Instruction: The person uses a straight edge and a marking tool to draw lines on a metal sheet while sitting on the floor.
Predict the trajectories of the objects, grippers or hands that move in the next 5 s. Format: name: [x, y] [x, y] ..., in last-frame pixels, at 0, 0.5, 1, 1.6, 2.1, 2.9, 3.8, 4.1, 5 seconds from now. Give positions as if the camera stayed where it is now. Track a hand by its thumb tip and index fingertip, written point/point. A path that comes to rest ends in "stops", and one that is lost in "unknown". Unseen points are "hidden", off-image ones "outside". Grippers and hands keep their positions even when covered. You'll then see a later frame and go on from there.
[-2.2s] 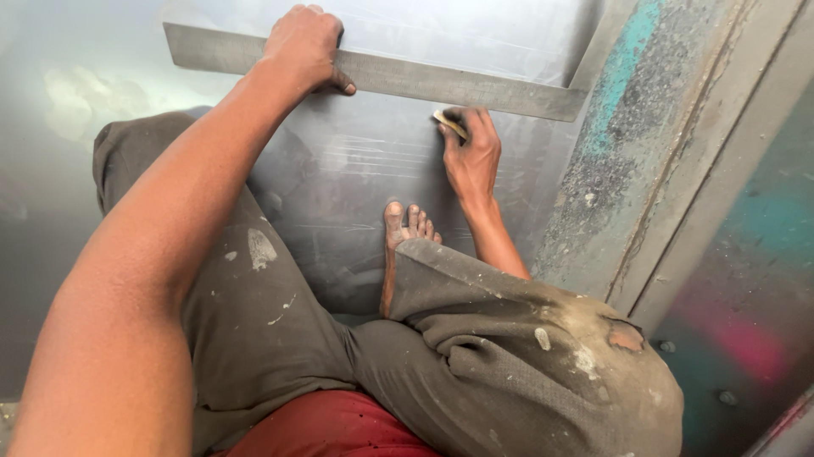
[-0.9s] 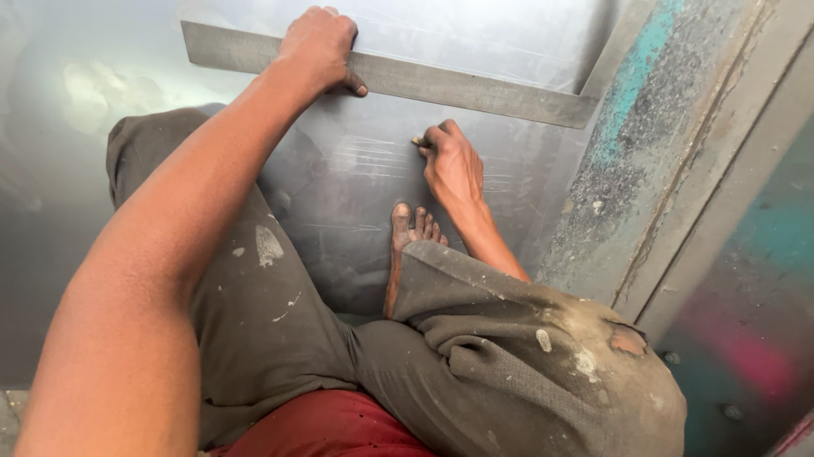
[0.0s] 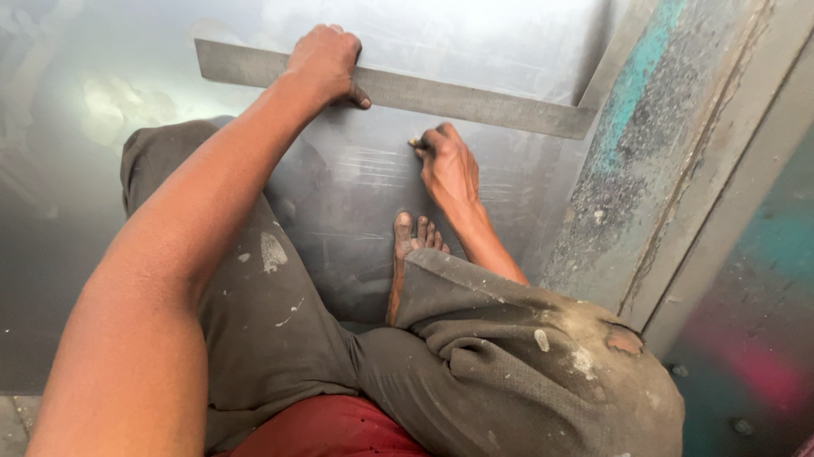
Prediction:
steel try square: [420, 95] [421, 91] [428, 96] [430, 32] [443, 22] [448, 31] [450, 15] stops
yellow marking tool: [417, 143] [424, 120] [419, 155] [453, 176] [442, 173] [440, 172] outside [476, 23] [469, 132]
left hand: [365, 106]/[344, 59] [365, 107]/[343, 63] [363, 109]/[342, 65] [439, 93]/[400, 78] [456, 36]/outside [462, 40]/outside [462, 39]/outside [458, 26]/outside [463, 31]/outside
right hand: [425, 144]/[422, 140] [418, 122]/[423, 115] [420, 160]/[422, 155] [429, 180]/[459, 161] [405, 197]/[445, 170] [402, 193]/[442, 166] outside [474, 30]/[477, 0] [464, 135]/[472, 118]

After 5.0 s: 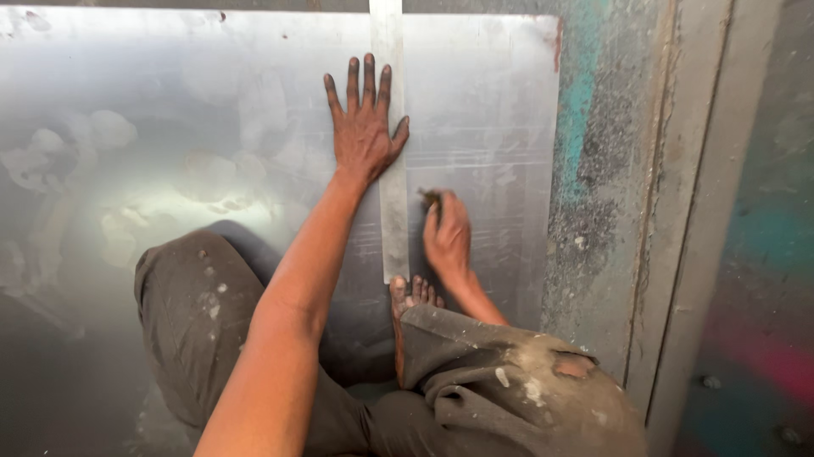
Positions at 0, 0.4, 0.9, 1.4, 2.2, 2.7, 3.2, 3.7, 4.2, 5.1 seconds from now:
steel try square: [392, 112] [389, 115] [386, 113] [383, 116] [383, 114] [374, 114] [374, 113] [374, 117] [373, 118] [376, 111]
yellow marking tool: [431, 201] [403, 233] [402, 235] [417, 185] [407, 254] [391, 239] [392, 241] [391, 242] [389, 243] [397, 196]
left hand: [407, 120]/[387, 65] [402, 123]/[376, 66] [401, 124]/[374, 68] [400, 121]/[377, 65] [396, 118]/[373, 63] [389, 120]/[361, 67] stops
right hand: [427, 204]/[431, 188] [377, 262]/[409, 227] [380, 263]/[409, 230] [419, 196]/[424, 173] [410, 250]/[403, 228] [365, 273]/[397, 236] [365, 274]/[396, 236] [365, 275]/[395, 236] [363, 274]/[394, 236] [401, 206]/[395, 179]

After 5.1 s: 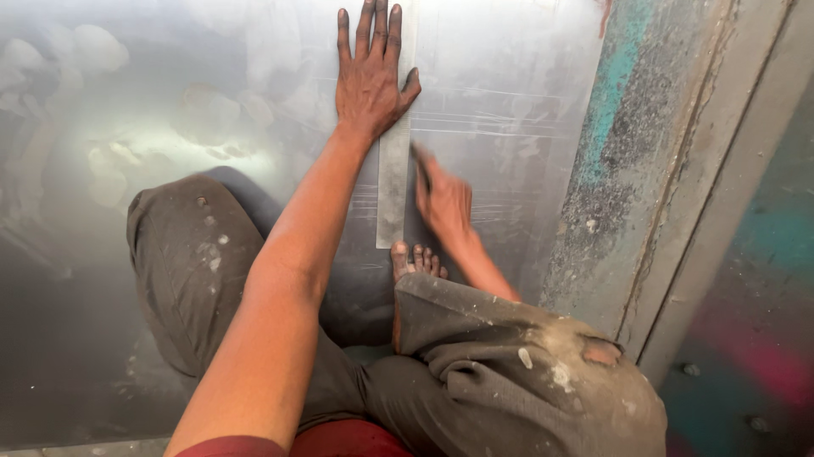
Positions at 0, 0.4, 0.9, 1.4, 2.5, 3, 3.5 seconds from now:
yellow marking tool: [417, 163] [410, 218] [381, 231] [381, 231] [389, 235] [451, 95] outside
left hand: [414, 75]/[394, 12] [411, 80]/[390, 15] [406, 78]/[384, 11] [408, 82]/[390, 13] [409, 79]/[394, 12] [408, 82]/[393, 12] [400, 68]/[393, 10]
right hand: [420, 174]/[417, 144] [413, 221]/[417, 209] [369, 237]/[404, 202] [367, 239]/[404, 205] [396, 245]/[397, 233] [455, 110]/[462, 89] outside

